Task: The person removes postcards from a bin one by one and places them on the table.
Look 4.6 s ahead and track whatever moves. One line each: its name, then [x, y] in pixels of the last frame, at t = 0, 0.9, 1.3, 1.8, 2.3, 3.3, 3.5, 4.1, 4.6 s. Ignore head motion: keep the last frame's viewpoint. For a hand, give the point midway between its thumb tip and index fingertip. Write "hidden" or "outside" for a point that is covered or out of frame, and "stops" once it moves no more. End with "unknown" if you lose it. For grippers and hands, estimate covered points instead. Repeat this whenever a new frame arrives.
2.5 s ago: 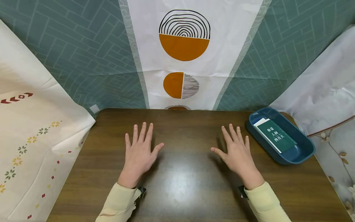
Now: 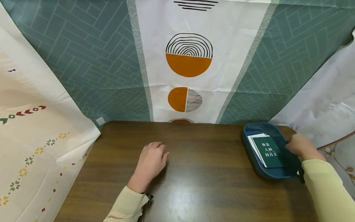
blue plastic bin: hidden [226, 152] [219, 152] [220, 147] [222, 143] stops
dark green postcard with white text: hidden [227, 153] [220, 153] [221, 147] [221, 147] [222, 145] [221, 144] [223, 142] [224, 140]
left hand: [165, 151] [169, 149] [180, 143] [204, 142] [218, 146] [219, 150] [217, 147] [214, 141] [214, 142]

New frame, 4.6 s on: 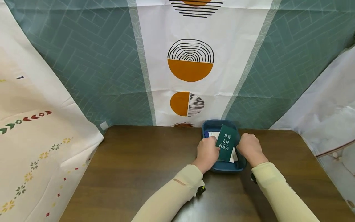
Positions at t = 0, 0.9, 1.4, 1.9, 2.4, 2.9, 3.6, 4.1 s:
dark green postcard with white text: [226, 144] [188, 128] [192, 146] [194, 147] stops
left hand: [216, 146] [180, 134] [184, 150] [184, 152] [181, 152] [192, 136] [221, 148] [221, 154]

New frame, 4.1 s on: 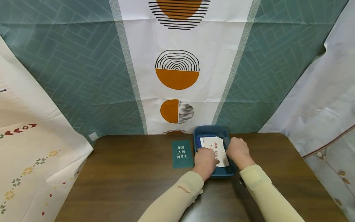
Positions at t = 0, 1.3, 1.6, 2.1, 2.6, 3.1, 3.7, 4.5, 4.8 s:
cream postcard with two columns of red text: [214, 152] [217, 149] [218, 147] [211, 140] [177, 128] [166, 137] [172, 148] [174, 153] [173, 153]
left hand: [212, 159] [208, 153] [208, 155] [202, 149] [171, 139] [160, 147] [165, 156] [165, 161] [163, 162]

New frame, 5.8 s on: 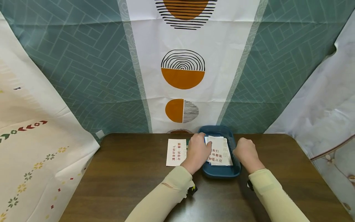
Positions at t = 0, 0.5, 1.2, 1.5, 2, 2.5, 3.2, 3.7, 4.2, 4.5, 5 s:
cream postcard with three rows of red text: [219, 152] [219, 152] [220, 151] [220, 153] [221, 153] [213, 144] [186, 129] [175, 132] [168, 143] [169, 148] [169, 153]
left hand: [207, 139] [217, 154] [213, 155] [213, 157] [213, 156] [206, 147] [179, 135] [167, 139] [160, 148] [160, 153] [161, 158]

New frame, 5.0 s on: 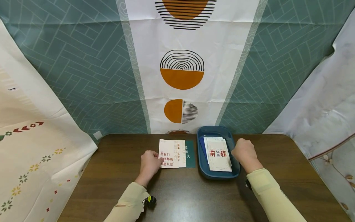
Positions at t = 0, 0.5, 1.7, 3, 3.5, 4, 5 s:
left hand: [160, 159] [159, 161] [195, 138] [214, 152] [215, 157] [214, 159] [216, 156]

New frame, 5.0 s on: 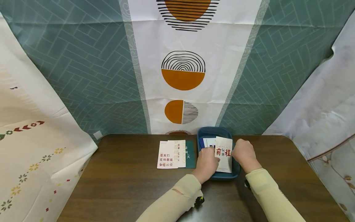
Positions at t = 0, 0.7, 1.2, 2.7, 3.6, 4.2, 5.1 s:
white postcard with large red characters: [223, 154] [215, 141] [190, 129] [162, 153] stops
left hand: [216, 157] [207, 142] [182, 132] [153, 154] [151, 156] [151, 154] [200, 138]

